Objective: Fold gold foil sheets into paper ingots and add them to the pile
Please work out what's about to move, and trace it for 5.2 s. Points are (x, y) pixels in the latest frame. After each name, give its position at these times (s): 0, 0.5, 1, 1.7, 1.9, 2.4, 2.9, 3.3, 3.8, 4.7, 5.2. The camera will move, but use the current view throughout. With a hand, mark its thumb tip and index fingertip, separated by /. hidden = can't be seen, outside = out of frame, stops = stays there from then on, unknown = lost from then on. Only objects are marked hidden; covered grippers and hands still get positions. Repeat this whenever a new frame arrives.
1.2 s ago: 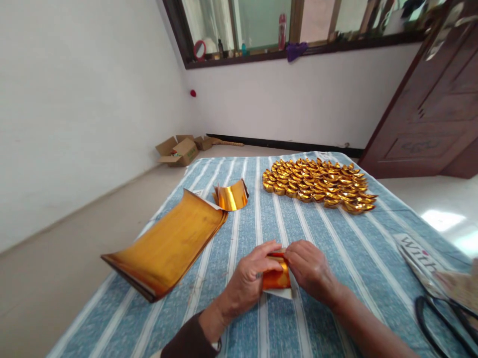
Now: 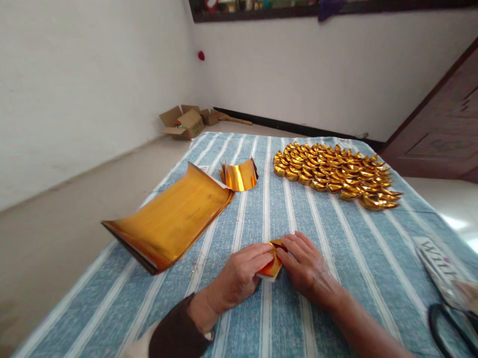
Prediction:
small gold foil sheet: (273, 262) (276, 261) (279, 252) stops
left hand: (270, 264)/(281, 258) (268, 267)/(275, 269) (270, 267)/(269, 270) (267, 260)/(257, 265) (266, 261)/(256, 265) (266, 261)/(257, 266) (267, 260)/(257, 267) (267, 260)/(257, 266) (267, 259)/(258, 266) (248, 267)/(247, 266) (262, 261)/(260, 262)
right hand: (283, 256)/(274, 253) (286, 260)/(281, 261) (278, 264)/(283, 267) (278, 260)/(284, 268) (278, 261)/(283, 268) (278, 261)/(282, 266) (280, 263)/(274, 253) stops

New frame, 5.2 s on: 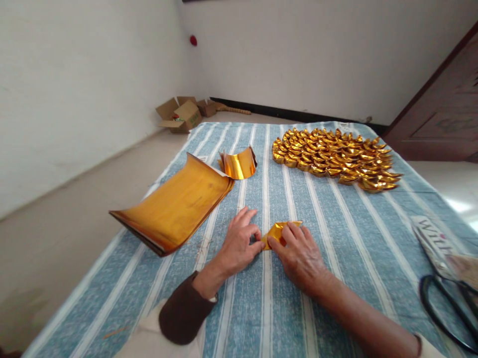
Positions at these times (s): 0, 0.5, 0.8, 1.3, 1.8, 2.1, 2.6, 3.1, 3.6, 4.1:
left hand: (261, 243)/(259, 244) (267, 246)/(262, 244) (269, 246)/(261, 243) (269, 246)/(260, 242) (263, 247)/(257, 241) (258, 249)/(254, 242) (251, 245)/(256, 240) (261, 241)/(261, 237) (263, 244)/(262, 243) (265, 237)/(268, 234)
right hand: (276, 245)/(269, 238) (275, 244)/(269, 239) (275, 245)/(268, 238) (275, 242)/(269, 240) (279, 240)/(269, 240) (281, 240)/(271, 241) (280, 240)/(274, 241) (285, 232)/(279, 239) (289, 224)/(282, 218) (292, 226)/(291, 231)

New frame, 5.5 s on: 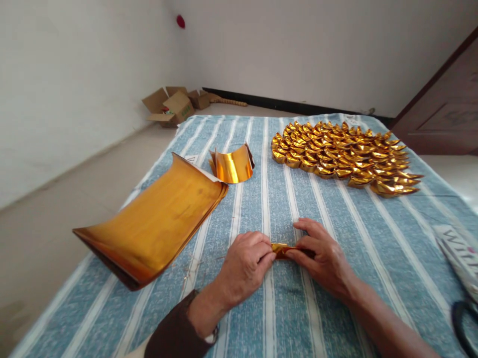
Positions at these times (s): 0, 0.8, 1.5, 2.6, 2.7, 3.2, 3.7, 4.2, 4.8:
left hand: (274, 252)/(275, 260) (273, 248)/(273, 256) (262, 240)/(267, 243) (273, 283)/(275, 260) (270, 280)/(271, 261) (291, 284)/(291, 257) (293, 288)/(288, 257) (297, 289)/(289, 258) (299, 292)/(291, 257)

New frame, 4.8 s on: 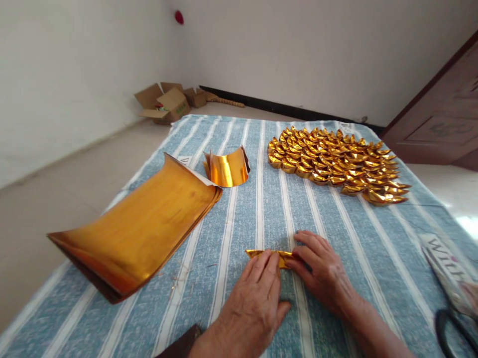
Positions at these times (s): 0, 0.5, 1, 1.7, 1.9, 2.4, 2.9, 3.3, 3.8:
right hand: (291, 257)/(291, 257) (291, 258)/(296, 259) (295, 254)/(296, 257) (294, 254)/(295, 255) (293, 254)/(295, 254) (293, 253)/(296, 251) (293, 266)/(288, 271) (293, 273)/(284, 266) (295, 280)/(280, 258)

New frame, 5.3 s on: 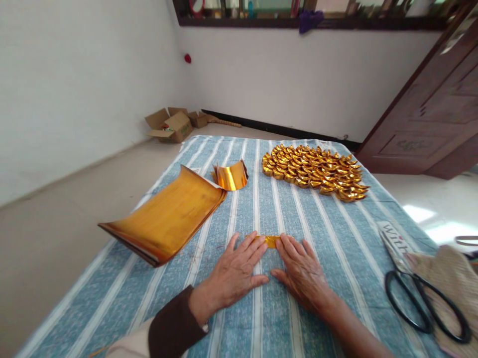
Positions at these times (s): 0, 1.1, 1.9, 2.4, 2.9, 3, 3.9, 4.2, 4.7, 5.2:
small gold foil sheet: (270, 242) (274, 240) (272, 242) (277, 240) (276, 238) (275, 235) (275, 240) (275, 245) (273, 253) (268, 232)
left hand: (269, 281)/(269, 249) (271, 267)/(274, 242) (270, 269)/(275, 245) (278, 279)/(278, 245) (273, 276)/(280, 241) (272, 276)/(280, 241) (273, 272)/(278, 242) (269, 266)/(277, 247) (269, 260)/(274, 258) (255, 224)/(261, 215)
right hand: (273, 269)/(275, 243) (282, 270)/(278, 244) (285, 264)/(280, 248) (286, 264)/(279, 246) (267, 260)/(272, 239) (268, 259)/(273, 239) (279, 249)/(287, 234) (280, 253)/(284, 237) (277, 257)/(274, 257) (277, 230)/(277, 243)

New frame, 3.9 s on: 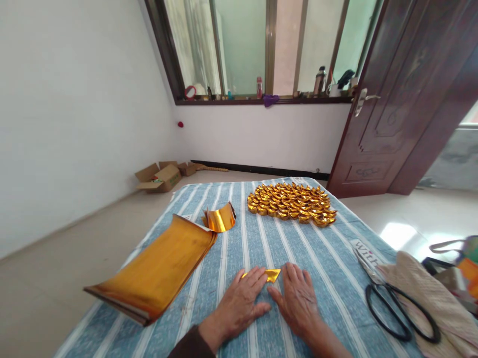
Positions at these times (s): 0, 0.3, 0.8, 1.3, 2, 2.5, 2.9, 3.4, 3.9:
small gold foil sheet: (269, 275) (269, 280) (267, 289) (259, 266) (249, 258) (249, 263) (249, 261) (253, 271) (255, 275)
left hand: (270, 311)/(272, 278) (266, 306)/(272, 283) (264, 296)/(269, 295) (246, 259)/(252, 251) (251, 258)/(252, 257) (250, 261)/(253, 261) (252, 264)/(254, 264) (255, 271)/(258, 269) (250, 279)/(255, 273)
right hand: (273, 285)/(279, 268) (274, 289)/(276, 270) (271, 293)/(270, 294) (266, 262)/(269, 276) (255, 257)/(256, 269) (261, 271)/(253, 265) (256, 277)/(249, 272) (260, 279)/(254, 283) (260, 285)/(255, 288)

